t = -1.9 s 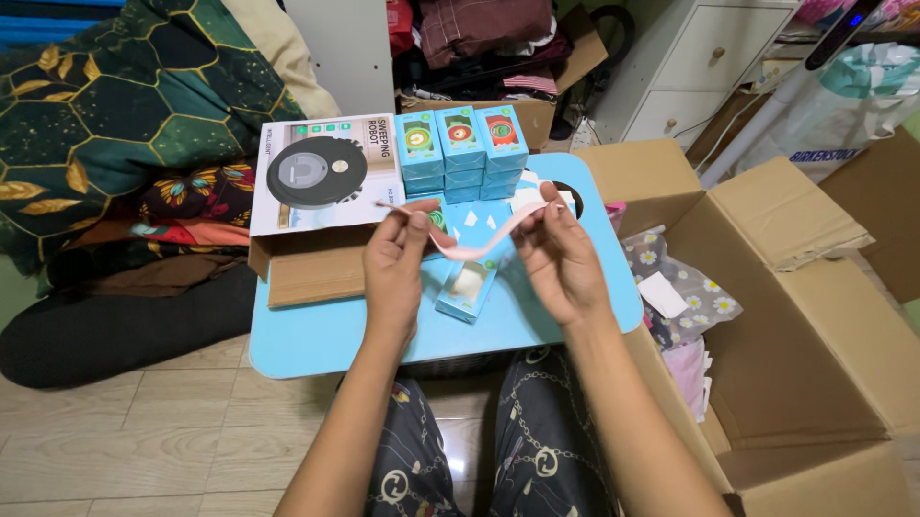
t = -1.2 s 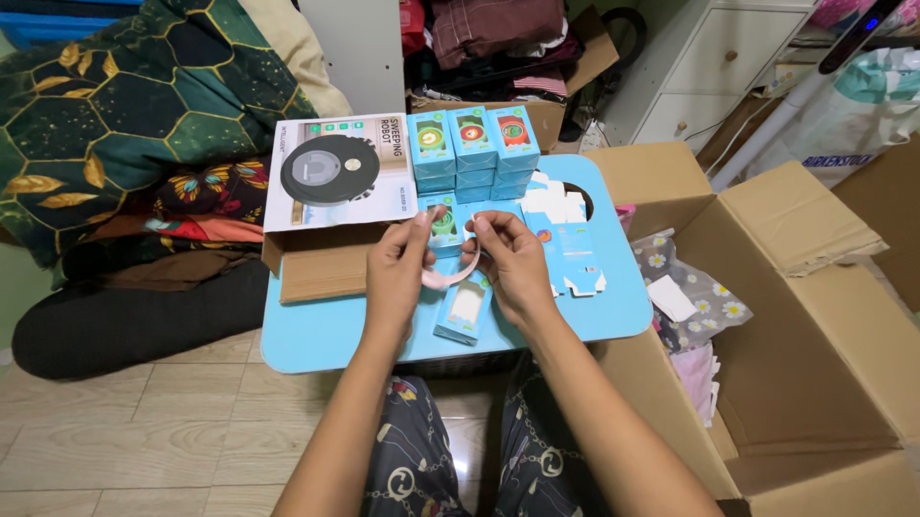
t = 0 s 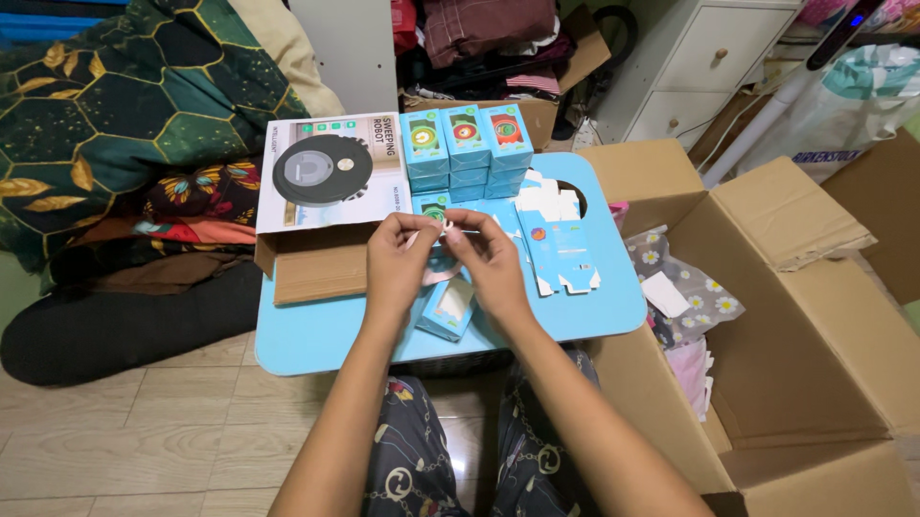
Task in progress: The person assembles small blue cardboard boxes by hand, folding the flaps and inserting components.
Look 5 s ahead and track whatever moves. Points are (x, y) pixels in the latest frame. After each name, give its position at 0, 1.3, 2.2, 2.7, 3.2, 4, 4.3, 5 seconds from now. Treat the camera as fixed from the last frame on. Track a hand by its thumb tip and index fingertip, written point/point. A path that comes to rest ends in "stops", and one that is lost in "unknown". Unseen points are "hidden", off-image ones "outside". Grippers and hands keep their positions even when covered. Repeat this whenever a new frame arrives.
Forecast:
pink wristband with green round face: (441, 258) (459, 228) (468, 224) (469, 235) (472, 238) (456, 231) (475, 213) (500, 207)
small blue window box: (448, 307) (448, 307) (448, 307) (448, 307) (448, 307) (448, 307) (448, 307) (486, 253)
left hand: (436, 226)/(432, 224) (452, 212)/(451, 210) (465, 224)/(456, 216) (460, 214)/(458, 208) (487, 229)/(472, 222) (490, 236)/(444, 195) (471, 232)/(464, 196) (498, 277)/(461, 222)
right hand: (451, 235)/(448, 217) (472, 221)/(468, 198) (489, 214)/(499, 211) (479, 230)/(478, 217) (490, 231)/(486, 227) (478, 219)/(477, 214) (490, 212)/(489, 200) (506, 206)/(510, 194)

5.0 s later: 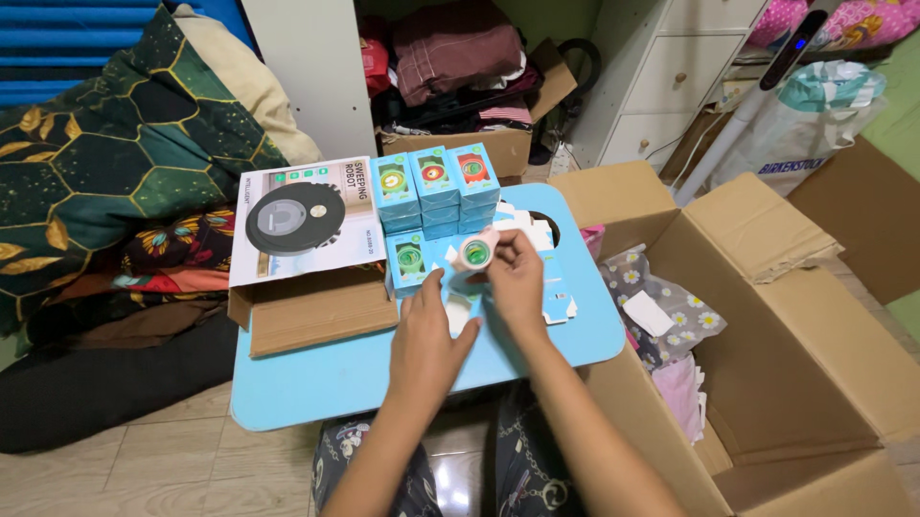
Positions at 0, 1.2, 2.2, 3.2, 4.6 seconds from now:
pink wristband with green round face: (476, 253) (484, 257) (470, 261) (465, 290) (465, 282)
small blue window box: (459, 309) (471, 290) (455, 289) (431, 323) (432, 284)
left hand: (478, 324)/(437, 272) (490, 322)/(454, 254) (492, 293)/(448, 255) (458, 270)/(459, 258) (483, 295)/(442, 248)
right hand: (481, 251)/(485, 239) (493, 265)/(504, 249) (492, 255)/(493, 238) (471, 277)/(470, 264) (484, 268)/(481, 248)

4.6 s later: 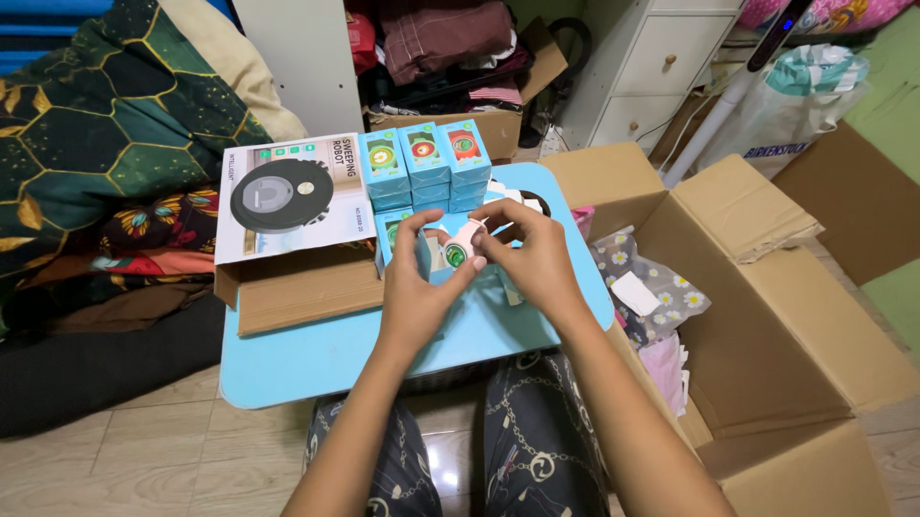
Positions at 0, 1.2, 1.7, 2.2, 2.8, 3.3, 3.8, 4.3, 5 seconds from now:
pink wristband with green round face: (459, 251) (472, 235) (458, 251) (457, 246) (453, 243) (462, 255) (458, 270) (460, 269) (451, 269)
small blue window box: (425, 254) (453, 269) (450, 274) (448, 273) (453, 271) (458, 281) (471, 265) stops
left hand: (477, 264)/(436, 216) (491, 283)/(438, 241) (490, 281)/(435, 241) (494, 292)/(433, 240) (491, 291)/(434, 232) (486, 297)/(440, 248) (479, 290)/(455, 241) (483, 293)/(457, 235) (485, 292)/(456, 234)
right hand: (478, 237)/(475, 218) (459, 249)/(475, 226) (456, 268)/(453, 247) (452, 256)/(459, 229) (445, 253)/(459, 229) (457, 266)/(470, 250) (503, 254)/(508, 241) (504, 264)/(496, 241) (510, 262)/(506, 243)

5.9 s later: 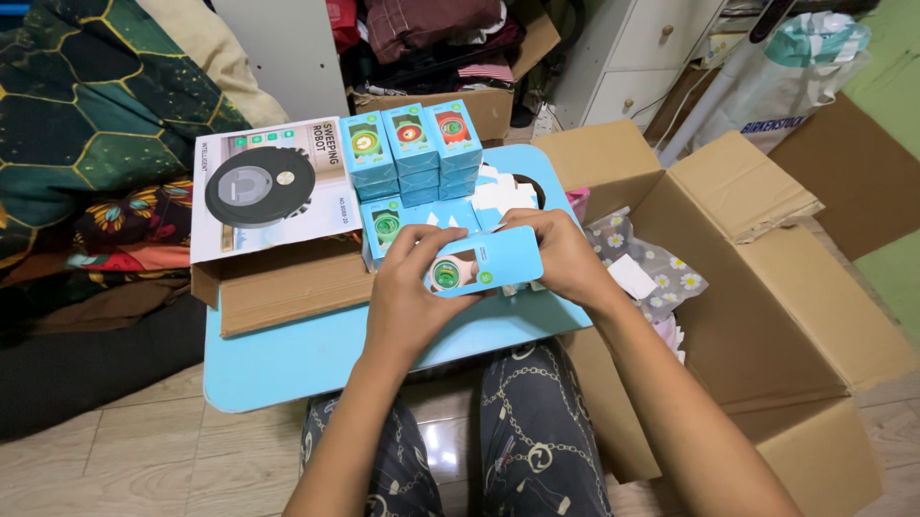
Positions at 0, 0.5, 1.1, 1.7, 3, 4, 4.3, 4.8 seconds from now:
pink wristband with green round face: (448, 273) (444, 273) (445, 267) (467, 256) (464, 281) (463, 283) (470, 288) (471, 281)
small blue window box: (482, 263) (477, 260) (459, 240) (467, 232) (486, 265) (487, 266) (493, 271) (494, 263)
left hand: (487, 295)/(462, 235) (484, 293)/(458, 235) (496, 278)/(425, 222) (478, 283)/(437, 205) (492, 307)/(470, 244) (501, 308)/(467, 242) (508, 318)/(476, 251) (514, 312)/(472, 242)
right hand: (491, 262)/(491, 254) (504, 258)/(496, 238) (476, 260)/(488, 206) (486, 229)/(487, 196) (505, 265)/(506, 260) (503, 266)/(501, 256) stops

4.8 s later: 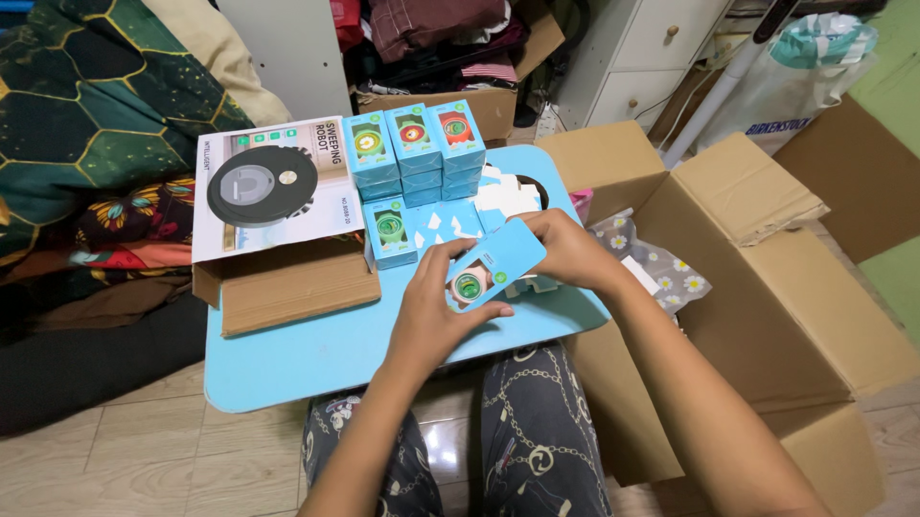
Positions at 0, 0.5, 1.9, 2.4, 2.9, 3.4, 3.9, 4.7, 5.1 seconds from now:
pink wristband with green round face: (469, 284) (480, 265) hidden hidden hidden hidden hidden hidden hidden
small blue window box: (492, 266) (477, 244) (464, 267) stops
left hand: (511, 315)/(469, 244) (481, 267)/(448, 215) (450, 253)/(447, 259) (459, 255)/(458, 237) (460, 279)/(454, 242) (463, 277)/(451, 249) (462, 273)/(451, 241) (460, 276)/(447, 241) (452, 265)/(440, 229)
right hand: (506, 274)/(500, 256) (497, 238)/(499, 208) (479, 261)/(482, 258) (475, 257)/(470, 240) (477, 280)/(470, 244) (474, 277)/(473, 248) (474, 271)/(473, 243) (474, 273)/(470, 239) (473, 267)/(467, 221)

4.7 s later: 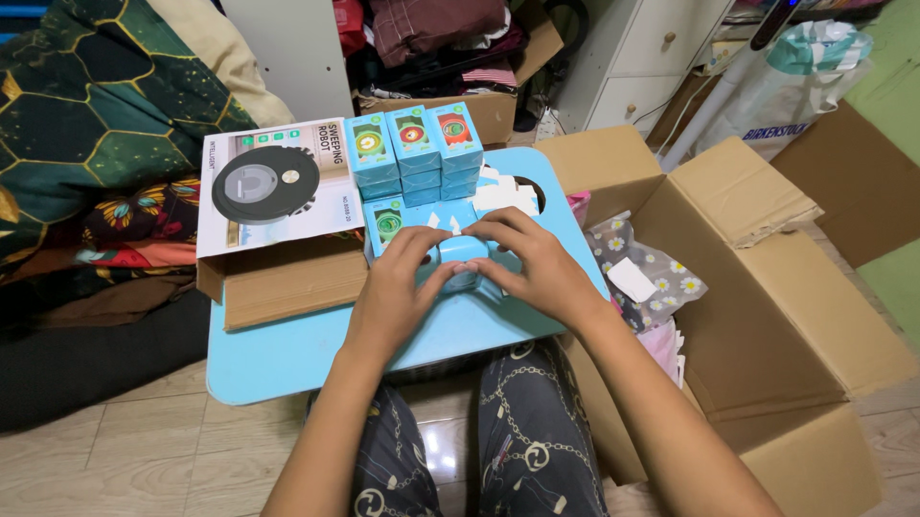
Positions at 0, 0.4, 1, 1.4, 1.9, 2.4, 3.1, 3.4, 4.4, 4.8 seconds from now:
pink wristband with green round face: hidden hidden hidden hidden hidden hidden (451, 256) (453, 247) (380, 196) (380, 196)
small blue window box: (460, 263) (458, 262) (462, 268) (462, 267) (464, 270) (459, 267) (452, 256) (454, 247) (390, 202) (376, 201)
left hand: (459, 269)/(446, 235) (451, 259)/(440, 223) (447, 240)/(445, 242) (457, 242)/(449, 244) (461, 246)/(455, 245) (455, 249)/(452, 238) (427, 224)/(423, 210) (430, 225)/(426, 210) (360, 234)/(346, 213) (403, 241)/(402, 222)
right hand: (472, 267)/(468, 233) (472, 261)/(465, 216) (473, 238)/(474, 242) (472, 239)/(472, 235) (478, 242)/(476, 244) (463, 264)/(469, 243) (468, 217)/(466, 207) (460, 206)/(466, 197) (413, 231)/(418, 210) (444, 229)/(448, 200)

